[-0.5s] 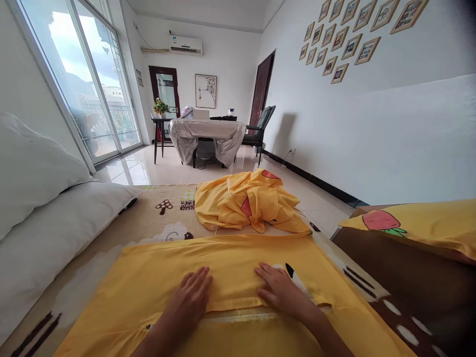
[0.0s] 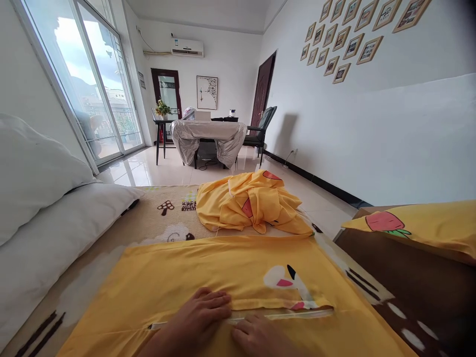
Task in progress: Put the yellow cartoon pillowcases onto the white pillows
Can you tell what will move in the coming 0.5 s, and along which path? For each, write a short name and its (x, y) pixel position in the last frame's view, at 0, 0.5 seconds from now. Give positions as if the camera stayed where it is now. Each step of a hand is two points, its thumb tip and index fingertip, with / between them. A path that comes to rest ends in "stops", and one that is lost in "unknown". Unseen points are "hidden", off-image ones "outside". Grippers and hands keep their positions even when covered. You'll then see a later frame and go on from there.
left hand: (227, 320)/(238, 317) (232, 314)/(234, 303)
right hand: (234, 339)/(238, 341) (221, 332)/(228, 342)

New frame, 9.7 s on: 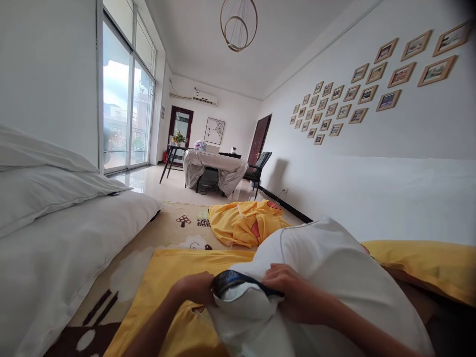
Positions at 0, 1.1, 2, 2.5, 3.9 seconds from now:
left hand: (213, 304)/(221, 299) (245, 284)/(247, 285) (244, 278)/(238, 281) (237, 281)/(225, 287) (237, 279)/(225, 285)
right hand: (283, 305)/(273, 306) (276, 325)/(239, 275) (275, 329)/(237, 280) (273, 328)/(234, 292) (270, 346)/(254, 328)

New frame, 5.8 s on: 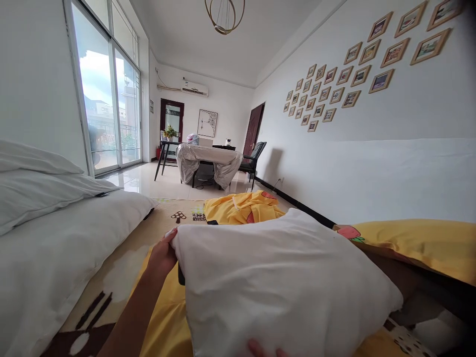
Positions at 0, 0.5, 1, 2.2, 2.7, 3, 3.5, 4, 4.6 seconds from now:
white pillow with dark label: (283, 283) (284, 286) (278, 277) (298, 272) (297, 273) (301, 272) (308, 273) stops
left hand: (181, 228)/(181, 229) (180, 237)/(180, 245) (177, 237)/(179, 242) (227, 256)/(221, 267) (218, 251)/(216, 264) (217, 260)/(225, 262) (230, 270)/(237, 266) (232, 280)/(239, 269) (225, 271)/(221, 280)

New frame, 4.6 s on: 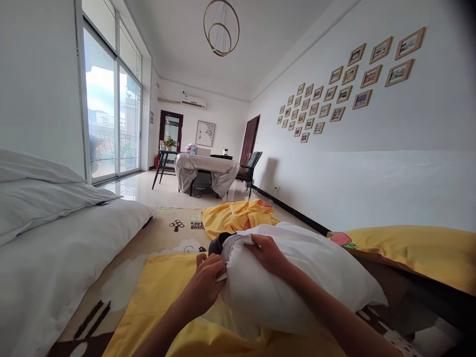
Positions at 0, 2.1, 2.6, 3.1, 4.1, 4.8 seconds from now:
yellow cartoon pillowcase with zipper: (208, 327) (234, 301) (235, 296) (235, 298) (218, 310) (211, 312)
white pillow with dark label: (297, 276) hidden hidden (348, 272) (324, 285) (324, 277)
left hand: (222, 274)/(218, 283) (250, 355)/(257, 339) (246, 356)/(252, 347) outside/(259, 351) (208, 298)/(214, 292) (209, 293)/(213, 294)

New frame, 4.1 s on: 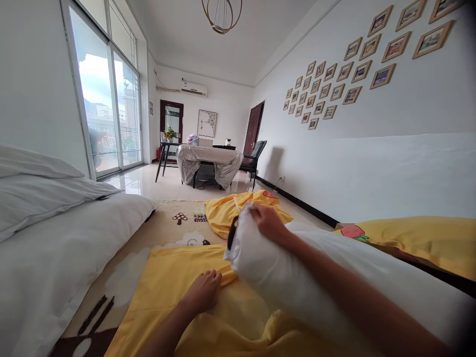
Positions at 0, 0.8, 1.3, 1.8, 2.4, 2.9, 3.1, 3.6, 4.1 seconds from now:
yellow cartoon pillowcase with zipper: (223, 307) (215, 309) (205, 314) (204, 317) (196, 327) (200, 342) (199, 341) (189, 305) (183, 306)
white pillow with dark label: (342, 288) (346, 282) (336, 283) (338, 283) (337, 293) (346, 298) (349, 299) (357, 295) (352, 293)
left hand: (212, 293)/(219, 287) (213, 288)/(217, 289) (211, 272)/(211, 278) (212, 278)/(215, 280) (211, 263)/(213, 265) (212, 266)/(217, 268) (210, 273)/(217, 272) (220, 343)/(222, 350) (221, 332)/(224, 317)
right hand: (251, 208)/(249, 213) (253, 253)/(255, 260) (229, 270)/(228, 271) (224, 263)/(224, 266) (217, 306)/(213, 303) unknown

